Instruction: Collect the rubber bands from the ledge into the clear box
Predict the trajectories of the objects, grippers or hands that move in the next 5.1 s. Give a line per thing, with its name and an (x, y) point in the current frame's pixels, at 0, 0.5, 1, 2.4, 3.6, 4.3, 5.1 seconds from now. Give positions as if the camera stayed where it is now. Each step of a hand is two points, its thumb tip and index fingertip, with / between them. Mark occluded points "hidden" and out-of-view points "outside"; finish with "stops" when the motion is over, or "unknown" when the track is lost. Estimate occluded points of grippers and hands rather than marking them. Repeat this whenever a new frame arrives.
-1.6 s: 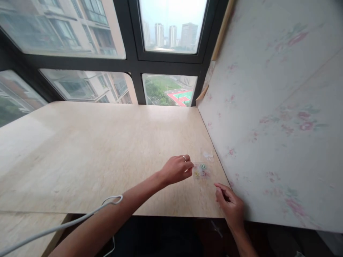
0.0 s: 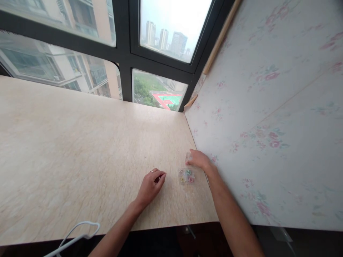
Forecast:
clear plastic box lid: (189, 158) (185, 161) (192, 173) (190, 175) stops
left hand: (165, 175)/(167, 177) (167, 179)/(166, 166) (190, 186)/(188, 162) (190, 184)/(189, 166) (186, 187)/(185, 164) (185, 186)/(186, 165) (183, 185)/(184, 164)
right hand: (187, 164)/(190, 156) (192, 154)/(185, 150) (201, 166)/(187, 163) (194, 181)/(194, 168) (193, 180)/(188, 170) (192, 182)/(189, 167) (192, 181)/(191, 168)

